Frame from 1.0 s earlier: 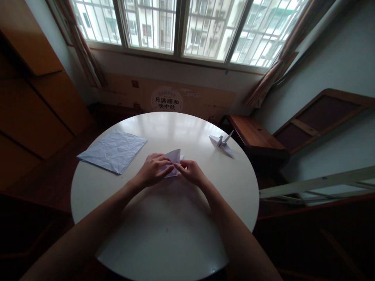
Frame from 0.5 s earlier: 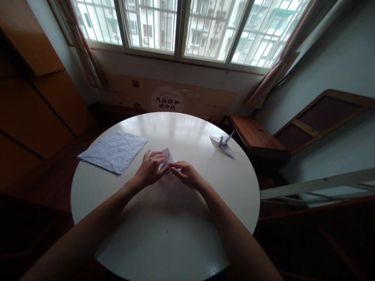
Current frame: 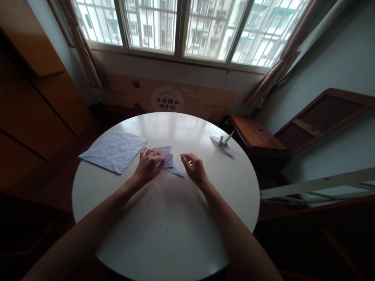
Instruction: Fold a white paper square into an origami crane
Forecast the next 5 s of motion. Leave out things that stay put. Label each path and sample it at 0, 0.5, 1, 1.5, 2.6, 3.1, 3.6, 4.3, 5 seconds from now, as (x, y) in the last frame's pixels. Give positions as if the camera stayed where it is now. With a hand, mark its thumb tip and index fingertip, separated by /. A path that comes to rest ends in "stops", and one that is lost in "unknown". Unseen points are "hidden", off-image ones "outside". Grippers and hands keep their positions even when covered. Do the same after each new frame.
left hand: (164, 162)/(165, 162) (165, 166)/(169, 166) (165, 167)/(169, 167) (167, 171)/(171, 169) (168, 171)/(171, 170) (168, 172)/(171, 170) (168, 172)/(171, 170) (168, 172)/(171, 170) (161, 166)/(166, 166)
right hand: (182, 157)/(179, 158) (180, 162)/(178, 153) (176, 167)/(176, 149) (174, 168)/(176, 149) (180, 168)/(176, 163) (180, 168)/(176, 163) (181, 168)/(176, 164) (181, 168)/(176, 164) (179, 169)/(176, 160)

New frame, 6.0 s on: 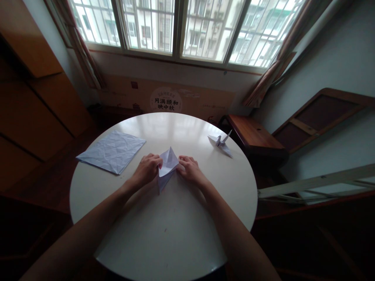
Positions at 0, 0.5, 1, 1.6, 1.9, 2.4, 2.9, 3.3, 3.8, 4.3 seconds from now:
left hand: (157, 164)/(160, 170) (155, 160)/(161, 164) (159, 167)/(167, 169) (174, 183)/(175, 180) (175, 177)/(172, 179) (177, 188)/(180, 181) (177, 188)/(179, 187) (175, 177)/(170, 180) (169, 165)/(169, 161) (168, 160)/(166, 152)
right hand: (177, 169)/(175, 162) (177, 169)/(175, 162) (181, 162)/(177, 155) (186, 165)/(173, 160) (182, 166)/(176, 167) (186, 165)/(178, 157) (178, 166)/(174, 163) (176, 168)/(172, 161) (170, 173)/(167, 164) (172, 171)/(171, 162)

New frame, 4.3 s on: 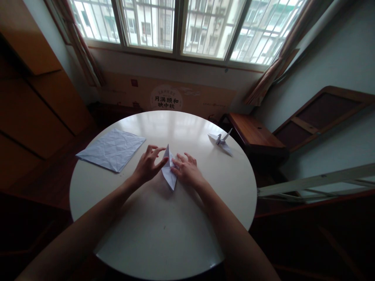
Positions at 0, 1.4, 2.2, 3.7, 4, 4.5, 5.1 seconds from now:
partly folded white origami paper: (169, 169) (174, 165) (175, 167) (169, 168) (168, 166) (171, 160) (171, 160)
left hand: (167, 158)/(166, 150) (172, 171)/(176, 156) (172, 177)/(178, 165) (168, 169)/(169, 159) (167, 167)/(166, 158) (170, 172)/(173, 159) unknown
right hand: (172, 169)/(171, 160) (178, 169)/(171, 170) (175, 164)/(175, 159) (173, 167)/(170, 162) (170, 172)/(169, 163) (176, 167)/(173, 160) (175, 166)/(171, 161)

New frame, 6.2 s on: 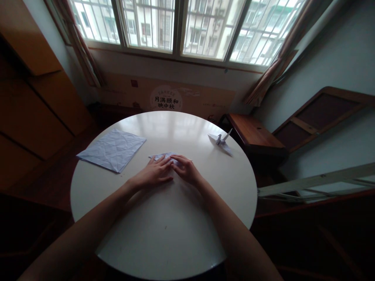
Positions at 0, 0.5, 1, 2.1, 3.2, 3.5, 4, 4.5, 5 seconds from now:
left hand: (173, 179)/(175, 162) (173, 180)/(176, 163) (175, 179)/(177, 162) (172, 168)/(178, 163) (175, 175)/(172, 160) (175, 175)/(169, 159) (172, 173)/(162, 155) (176, 181)/(178, 164) (174, 180)/(178, 164)
right hand: (172, 166)/(169, 157) (174, 164)/(171, 155) (169, 167)/(170, 155) (169, 163)/(168, 154) (173, 162)/(173, 151) (174, 160)/(177, 152) (176, 161)/(181, 153) (177, 162)/(177, 155) (183, 165)/(175, 159)

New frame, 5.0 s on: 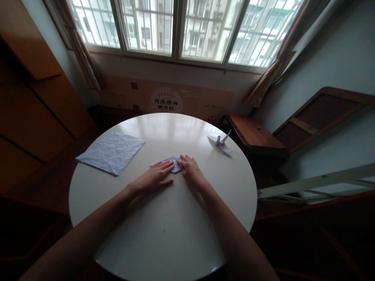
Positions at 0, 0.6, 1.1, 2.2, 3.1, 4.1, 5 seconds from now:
left hand: (173, 181)/(177, 166) (171, 177)/(175, 168) (171, 178)/(175, 168) (171, 176)/(173, 170) (169, 172)/(170, 172) stops
right hand: (182, 167)/(175, 160) (177, 168)/(175, 162) (176, 169)/(174, 163) (177, 168)/(174, 164) (171, 171)/(169, 170) (171, 172)/(171, 172) (171, 172)/(171, 173)

